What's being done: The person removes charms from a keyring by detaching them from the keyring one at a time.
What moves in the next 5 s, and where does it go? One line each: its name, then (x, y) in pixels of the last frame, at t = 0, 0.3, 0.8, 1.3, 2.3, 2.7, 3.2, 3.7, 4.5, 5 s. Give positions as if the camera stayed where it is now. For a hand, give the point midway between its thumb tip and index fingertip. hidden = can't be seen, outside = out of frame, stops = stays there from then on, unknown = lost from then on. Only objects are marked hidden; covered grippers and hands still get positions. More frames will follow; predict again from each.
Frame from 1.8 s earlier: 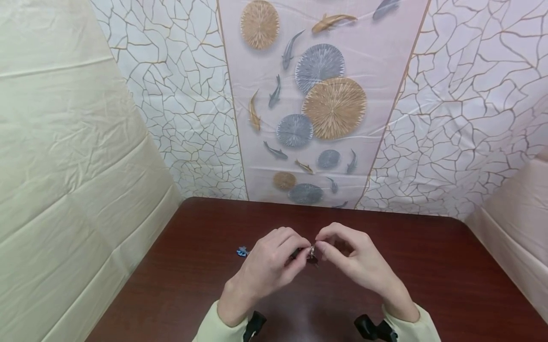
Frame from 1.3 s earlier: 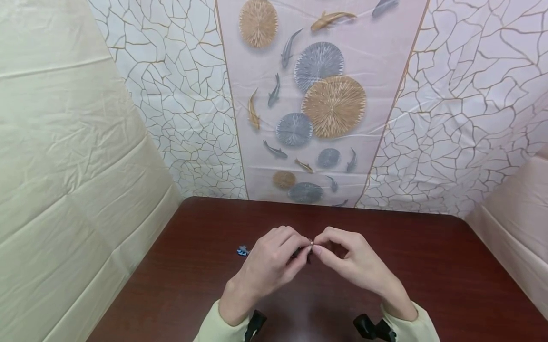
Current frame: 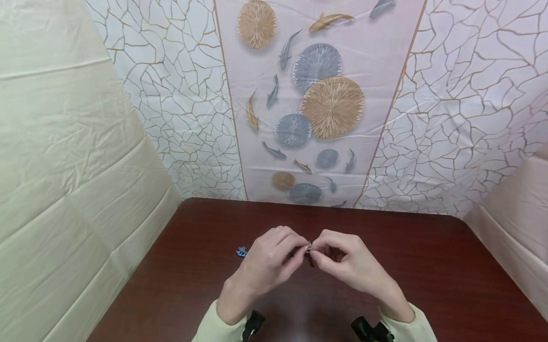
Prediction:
keyring with silver keys: (310, 254) (310, 255) (310, 251) (311, 249) (310, 249) (309, 251) (311, 249) (310, 251) (313, 255) (333, 253)
small green charm: (293, 253) (292, 253) (293, 254) (293, 254) (292, 254) (291, 253) (292, 253) (292, 253) (277, 245) (278, 252)
left hand: (311, 244) (310, 245) (311, 246) (313, 248) (312, 248) (312, 246) (313, 248) (313, 246) (297, 241) (285, 239)
right hand: (317, 255) (315, 255) (317, 253) (316, 252) (316, 252) (317, 255) (317, 251) (317, 253) (321, 255) (342, 254)

